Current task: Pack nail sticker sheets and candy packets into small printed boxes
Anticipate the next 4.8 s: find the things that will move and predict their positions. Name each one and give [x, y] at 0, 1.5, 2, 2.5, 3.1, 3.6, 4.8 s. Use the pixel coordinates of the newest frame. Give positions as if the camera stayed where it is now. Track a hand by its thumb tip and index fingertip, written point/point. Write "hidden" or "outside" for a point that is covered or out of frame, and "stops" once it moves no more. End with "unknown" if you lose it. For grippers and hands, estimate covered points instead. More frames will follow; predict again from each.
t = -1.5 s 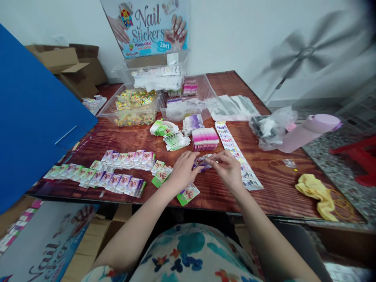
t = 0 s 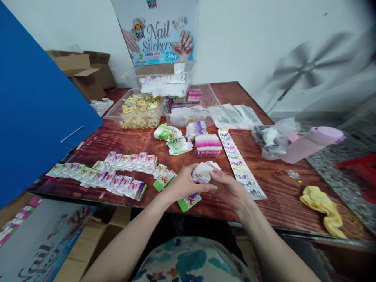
small purple printed box: [201, 173] [198, 184] [197, 183] [191, 185] [193, 189] [191, 195] [191, 195]
left hand: [218, 189]/[211, 172] [197, 172]/[197, 171] [198, 175]/[199, 171] [191, 179]/[194, 177] [197, 179]/[191, 176] [203, 179]/[208, 176] [214, 185]/[207, 178]
right hand: [211, 173]/[205, 170] [206, 181]/[201, 174] [206, 182]/[201, 178] [206, 171]/[202, 166] [211, 161]/[211, 164] [210, 172]/[210, 170] [207, 170]/[204, 167]

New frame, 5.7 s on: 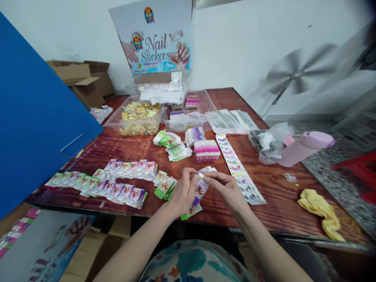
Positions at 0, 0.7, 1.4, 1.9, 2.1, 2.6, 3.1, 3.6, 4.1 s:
small purple printed box: [199, 189] [200, 190] [197, 190] [189, 189] [188, 193] [188, 193] hidden hidden hidden
small purple printed box: [208, 171] [208, 171] [208, 171] [203, 174] [202, 174] [203, 176] [203, 176] [203, 178] [201, 180]
left hand: [196, 176]/[195, 175] [199, 180]/[198, 177] [195, 179]/[196, 176] [181, 183]/[185, 179] [183, 178]/[183, 177] [204, 182]/[208, 177] [212, 186]/[206, 182] [217, 196]/[209, 188] [210, 185]/[203, 171]
right hand: [204, 178]/[202, 175] [207, 182]/[203, 179] [206, 190]/[199, 181] [203, 173]/[211, 174] [204, 171]/[209, 172] [208, 176]/[207, 177] [215, 173]/[212, 168] [211, 179]/[202, 174] [207, 177]/[205, 175]

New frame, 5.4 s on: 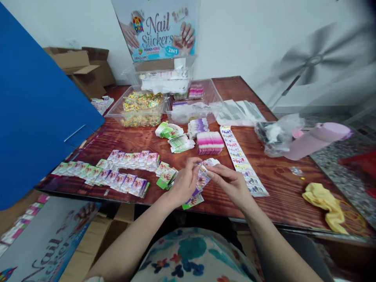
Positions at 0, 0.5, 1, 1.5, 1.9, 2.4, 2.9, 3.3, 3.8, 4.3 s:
small purple printed box: [200, 179] [196, 182] [192, 184] [194, 186] [193, 184] [195, 182] [178, 173] [178, 176] [167, 177] [167, 177]
small purple printed box: [211, 163] [211, 163] [211, 163] [211, 163] [211, 163] [211, 163] [211, 163] [205, 166] [205, 170] [208, 171]
left hand: [199, 166]/[201, 162] [192, 170]/[197, 164] [193, 172]/[196, 170] [196, 176]/[199, 172] [207, 189]/[198, 174] [209, 190]/[198, 172] [185, 175]/[178, 163] [177, 170]/[171, 159] [208, 176]/[209, 163] [209, 176]/[204, 172]
right hand: [209, 175]/[203, 169] [202, 181]/[198, 167] [206, 179]/[200, 172] [206, 183]/[198, 179] [208, 185]/[197, 181] [209, 184]/[201, 176] [217, 161]/[214, 162] [206, 165]/[212, 165] [213, 164]/[211, 166] [214, 168]/[211, 167]

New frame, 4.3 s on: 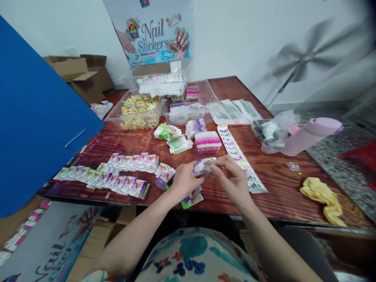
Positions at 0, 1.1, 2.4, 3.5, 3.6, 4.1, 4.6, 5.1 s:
small purple printed box: [203, 168] [199, 180] [172, 173] [166, 175] stops
small purple printed box: hidden [210, 163] [205, 165] [205, 165] [205, 166] [204, 165] [206, 166] [201, 167]
left hand: [207, 174]/[202, 171] [198, 167]/[198, 168] [171, 161]/[172, 160] [197, 174]/[199, 167] [199, 173]/[201, 170] [206, 174]/[204, 169] [197, 173]/[198, 168] [211, 177]/[207, 172]
right hand: [210, 166]/[208, 165] [206, 174]/[203, 172] [206, 163]/[215, 164] [202, 172]/[204, 173] [205, 172]/[203, 171] [202, 174]/[204, 165] [203, 174]/[205, 173] [212, 166]/[210, 164]

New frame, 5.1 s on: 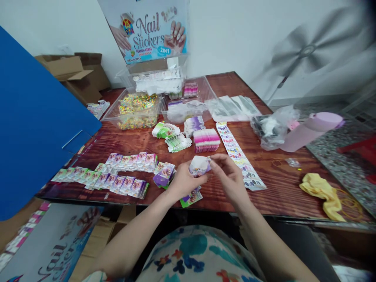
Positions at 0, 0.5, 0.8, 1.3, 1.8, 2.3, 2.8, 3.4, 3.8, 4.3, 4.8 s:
small purple printed box: [199, 166] [201, 172] [197, 180] [200, 181] [194, 179] [174, 174] [176, 180] [164, 174] stops
small purple printed box: hidden [209, 162] [209, 162] [209, 162] [209, 162] [203, 165] [207, 162] [202, 173] [202, 172] [201, 174] [201, 176]
left hand: [210, 176]/[205, 171] [212, 178]/[203, 170] [195, 164]/[195, 166] [198, 168]/[197, 169] [190, 161]/[190, 163] [174, 159]/[177, 161] [184, 164]/[178, 157] [210, 186]/[213, 178] [200, 182]/[201, 172] [215, 187]/[209, 182] [208, 176]/[205, 172]
right hand: [210, 165]/[208, 163] [206, 171]/[204, 165] [205, 174]/[202, 171] [206, 173]/[203, 170] [208, 172]/[202, 163] [203, 162]/[209, 163] [212, 157]/[214, 159] [206, 176]/[205, 175] [201, 178]/[202, 180] [208, 174]/[206, 170] [208, 172]/[208, 170]

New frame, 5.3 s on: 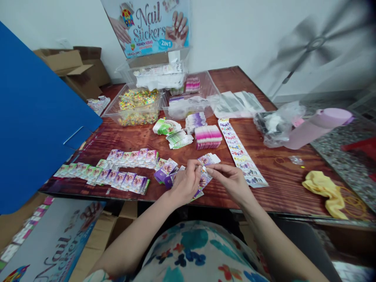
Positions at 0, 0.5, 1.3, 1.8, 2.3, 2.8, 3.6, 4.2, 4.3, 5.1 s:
small purple printed box: [165, 170] [165, 170] [165, 170] [165, 170] [181, 176] [197, 191] [208, 197] stops
small purple printed box: [202, 179] [203, 178] [170, 164] [169, 166] [173, 166] [193, 178] hidden hidden hidden hidden
small purple printed box: [209, 159] [209, 159] [205, 161] [203, 161] [203, 161] [219, 151] [199, 169] [193, 167] [193, 167] [191, 178]
left hand: [200, 168]/[199, 165] [200, 168]/[201, 165] [167, 153]/[169, 152] [164, 154]/[164, 149] [179, 164]/[170, 153] [190, 163]/[185, 150] [198, 177]/[201, 170] [206, 177]/[198, 172] [208, 178]/[198, 169] [185, 165]/[186, 166]
right hand: [207, 171]/[205, 167] [208, 171]/[204, 167] [205, 159]/[211, 156] [203, 161]/[212, 158] [207, 156]/[211, 156] [227, 147]/[230, 150] [196, 172]/[199, 168] [199, 165]/[198, 161] [199, 166]/[196, 164] [194, 171]/[192, 167]

